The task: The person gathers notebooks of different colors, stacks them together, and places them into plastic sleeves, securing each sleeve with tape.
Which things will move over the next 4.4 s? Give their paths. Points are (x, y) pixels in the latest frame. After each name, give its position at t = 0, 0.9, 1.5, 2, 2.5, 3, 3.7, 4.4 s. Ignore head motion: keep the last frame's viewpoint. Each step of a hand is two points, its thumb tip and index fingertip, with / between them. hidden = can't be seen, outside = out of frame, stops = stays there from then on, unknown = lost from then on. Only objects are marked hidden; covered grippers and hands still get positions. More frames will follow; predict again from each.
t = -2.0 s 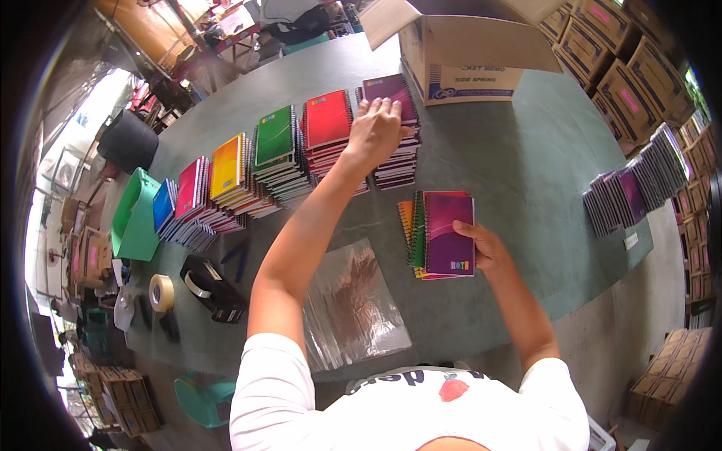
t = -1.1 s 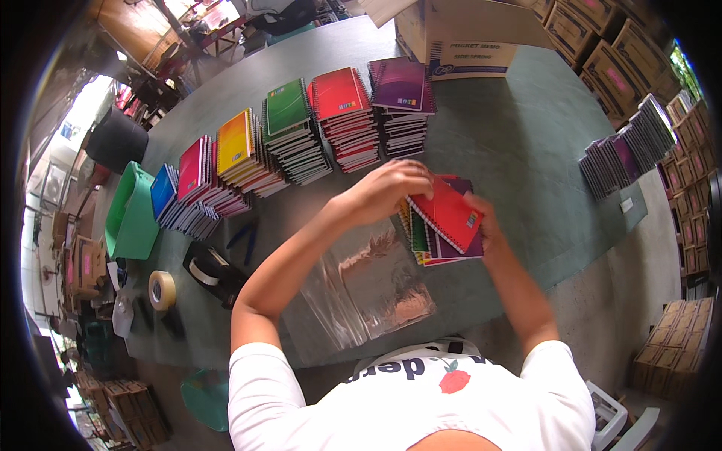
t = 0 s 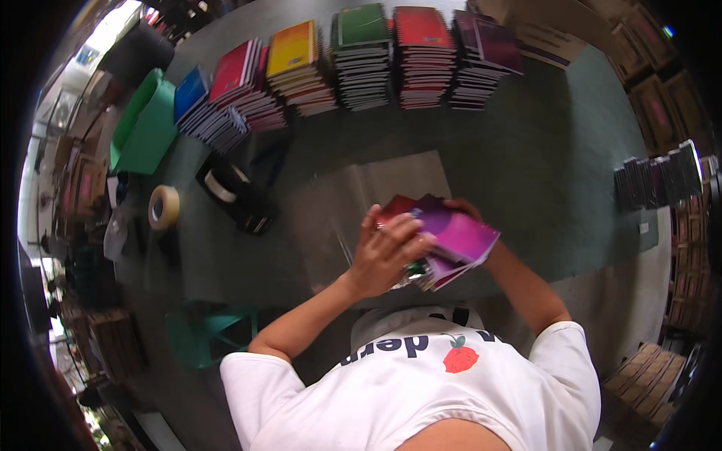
stack of assorted spiral notebooks: (440, 239) (408, 235) (396, 238) (380, 236) (401, 241) (382, 216) stops
clear plastic sleeve: (367, 205) (367, 205) (367, 205) (367, 205) (367, 205) (367, 205) (367, 205) (406, 231)
left hand: (412, 260)/(425, 233) (396, 259)/(397, 216) (384, 276)/(370, 213) (389, 258)/(357, 215) (390, 253)/(376, 220) (394, 256)/(384, 233) (442, 270)/(431, 264) (439, 260)/(441, 251)
right hand: (449, 200)/(429, 210) (416, 258)/(422, 195) (414, 262)/(405, 214) (382, 264)/(392, 201) (399, 256)/(403, 213) (384, 232)/(408, 229) (410, 202)/(427, 217) (450, 241)/(451, 250)

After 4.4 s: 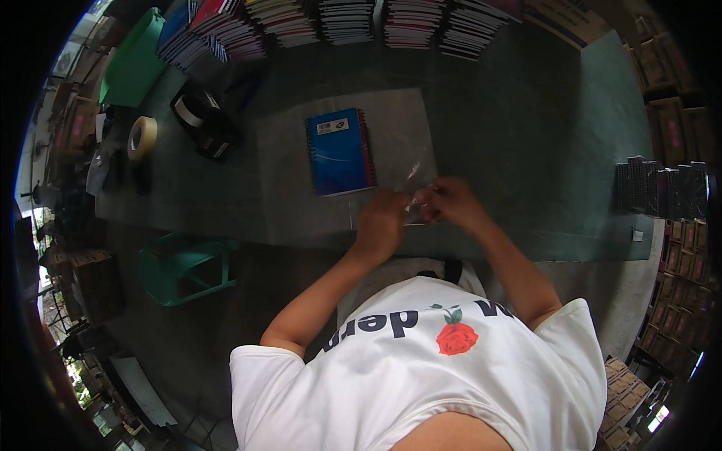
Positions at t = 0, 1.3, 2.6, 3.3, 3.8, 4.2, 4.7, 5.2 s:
clear plastic sleeve: (361, 163) (313, 146) (315, 160) (318, 168) (310, 172) (318, 166) (330, 162) (316, 145)
left hand: (402, 208)/(405, 197) (361, 90)/(362, 73) (349, 174)/(345, 170) (354, 176)/(346, 175) (203, 140)/(211, 148) (260, 138)/(258, 143) (328, 161)/(308, 146) (359, 183)/(335, 123)
right hand: (416, 188)/(418, 200) (342, 200)/(348, 181) (342, 187)/(340, 122) (372, 168)/(348, 148) (361, 160)/(361, 150) (355, 165)/(344, 108) (356, 153)/(375, 129) (339, 183)/(359, 123)

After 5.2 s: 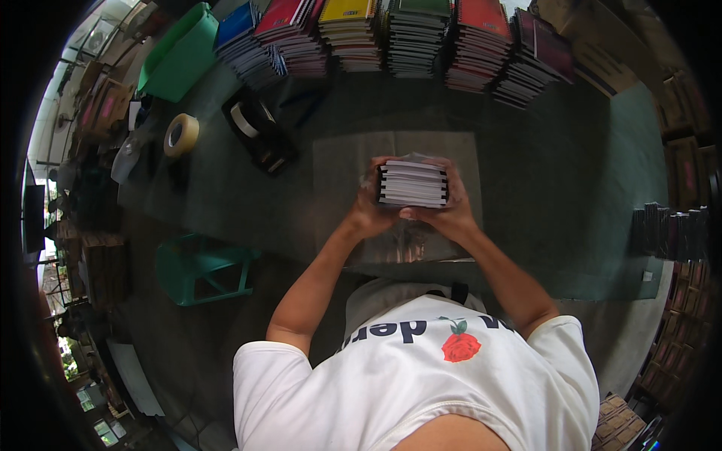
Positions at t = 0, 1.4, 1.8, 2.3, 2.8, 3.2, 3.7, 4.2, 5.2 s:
left hand: (417, 217)/(400, 158) (400, 147)/(405, 128) (361, 207)/(377, 182) (405, 187)/(398, 152) (398, 202)/(407, 178) (258, 141)/(262, 150) (268, 185)/(269, 190) (408, 198)/(401, 216) (392, 159)/(393, 161)
right hand: (401, 216)/(424, 162) (435, 213)/(421, 196) (431, 213)/(419, 194) (420, 199)/(430, 170) (425, 202)/(414, 185) (428, 212)/(413, 201) (428, 215)/(414, 201) (429, 216)/(423, 198) (449, 173)/(437, 155)

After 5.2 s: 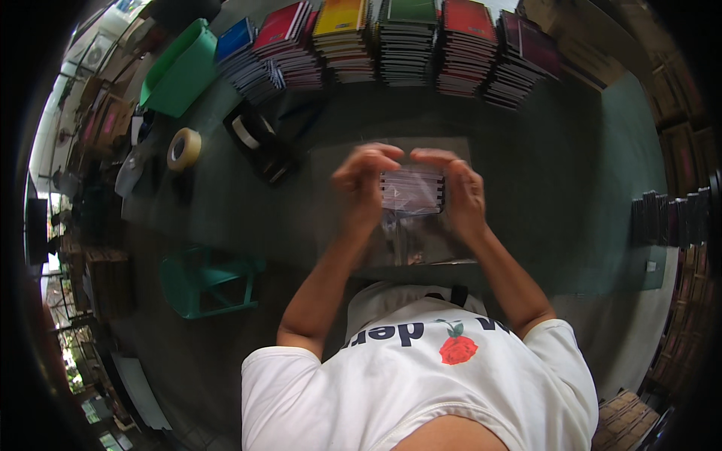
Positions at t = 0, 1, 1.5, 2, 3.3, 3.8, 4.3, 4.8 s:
stack of assorted spiral notebooks: (411, 189) (424, 180) (409, 176) (395, 176) (337, 242) (318, 315) (387, 278) (379, 243)
clear plastic sleeve: (411, 189) (413, 197) (407, 191) (407, 193) (407, 194) (400, 200) (405, 196) (405, 193)
left hand: (387, 162)/(389, 165) (406, 198)/(406, 192) (394, 168)/(391, 136) (413, 221)/(398, 151) (261, 157)/(259, 159) (252, 139)/(253, 146) (335, 192)/(338, 197) (405, 211)/(388, 207)
right hand: (443, 174)/(432, 157) (427, 215)/(413, 200) (419, 222)/(412, 206) (420, 215)/(419, 202) (410, 208)/(408, 197) (412, 203)/(404, 192) (416, 205)/(399, 179) (410, 207)/(397, 174)

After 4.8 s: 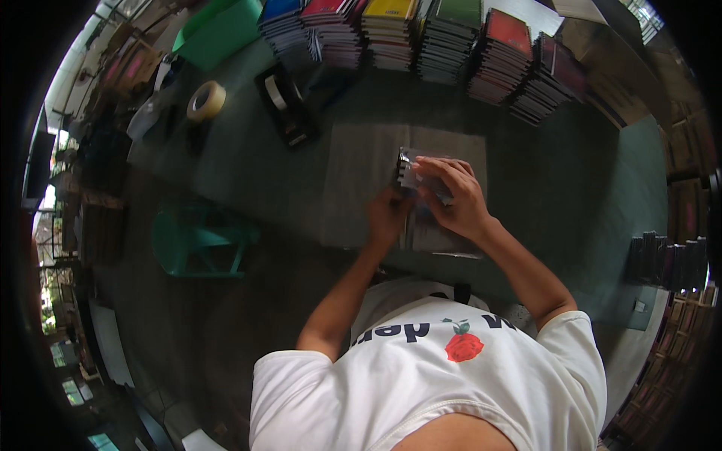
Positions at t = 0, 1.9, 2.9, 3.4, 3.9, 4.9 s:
stack of assorted spiral notebooks: (422, 176) (650, 249) (641, 256) stops
stack of assorted spiral notebooks: hidden hidden (387, 31) (393, 72) (415, 82) (485, 138)
clear plastic sleeve: (422, 178) (650, 249) hidden hidden hidden hidden
left hand: (417, 197)/(401, 191) outside (354, 20)/outside (375, 42)/(376, 33) (406, 67)/(405, 48) (482, 101)/(489, 78)
right hand: (426, 190)/(422, 154) (627, 232)/(640, 223) (397, 32)/(393, 35) (396, 61)/(392, 65) (427, 75)/(411, 80) (499, 127)/(479, 126)

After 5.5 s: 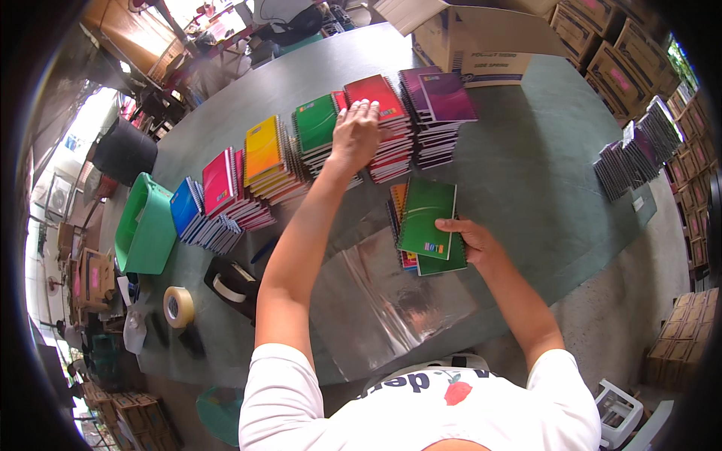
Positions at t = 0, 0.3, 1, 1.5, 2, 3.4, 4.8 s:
stack of assorted spiral notebooks: (429, 223) (468, 227) (509, 223) (490, 244) (471, 283) (408, 279) (398, 278)
left hand: (391, 128)/(374, 104) (422, 147)/(431, 137) (478, 149)/(495, 136) (438, 96)/(442, 89) (435, 307)/(460, 276) (421, 318)/(402, 280) (469, 309)/(469, 306)
right hand: (439, 222)/(424, 219) (496, 202)/(467, 212) (531, 197)/(508, 194) (518, 215)/(493, 216) (466, 254)/(450, 265) (413, 290)/(421, 274) (490, 238)/(493, 259)

